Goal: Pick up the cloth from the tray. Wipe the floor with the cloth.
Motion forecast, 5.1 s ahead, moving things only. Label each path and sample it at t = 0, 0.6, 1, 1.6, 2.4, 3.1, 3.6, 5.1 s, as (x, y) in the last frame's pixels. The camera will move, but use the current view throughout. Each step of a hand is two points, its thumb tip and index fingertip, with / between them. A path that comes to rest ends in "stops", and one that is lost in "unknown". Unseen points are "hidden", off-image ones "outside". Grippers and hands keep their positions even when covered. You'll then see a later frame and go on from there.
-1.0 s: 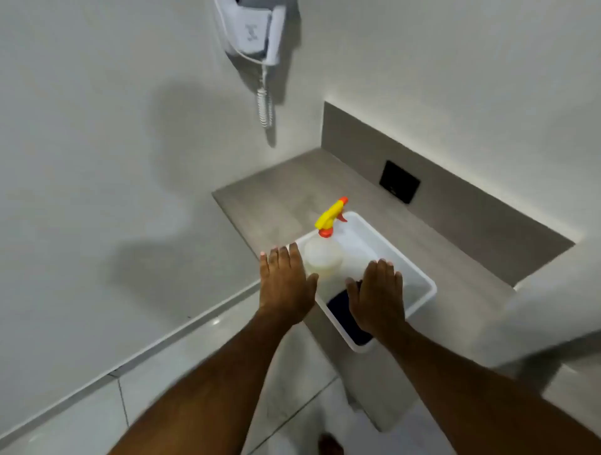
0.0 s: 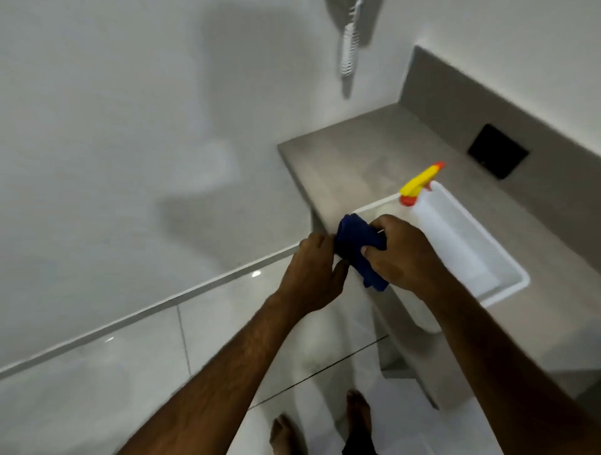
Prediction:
blue cloth: (360, 249) (294, 343) (309, 367) (302, 381) (329, 342) (292, 371) (306, 383) (284, 367)
left hand: (347, 260)/(341, 241) (284, 350)/(282, 347) (301, 370)/(300, 370) (287, 378)/(268, 344) (283, 384)/(268, 344) (282, 384)/(267, 344) (282, 384)/(268, 344) (280, 385)/(262, 349)
right hand: (362, 247)/(367, 230) (300, 341)/(300, 332) (313, 363)/(315, 357) (298, 392)/(292, 374) (317, 339)/(331, 334) (289, 384)/(282, 366) (294, 394)/(297, 373) (286, 377)/(277, 363)

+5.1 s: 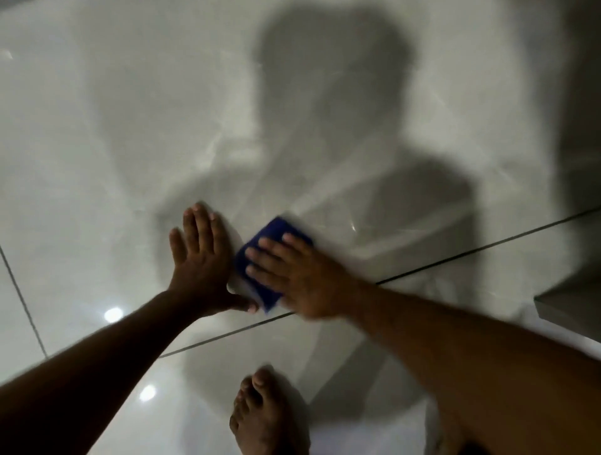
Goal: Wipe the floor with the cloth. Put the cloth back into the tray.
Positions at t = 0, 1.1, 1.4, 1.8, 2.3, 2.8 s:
blue cloth: (273, 261) (280, 315) hidden hidden hidden hidden
left hand: (260, 311)/(211, 213) (288, 339)/(263, 289) unknown
right hand: (278, 290)/(254, 255) (289, 329)/(301, 306) unknown

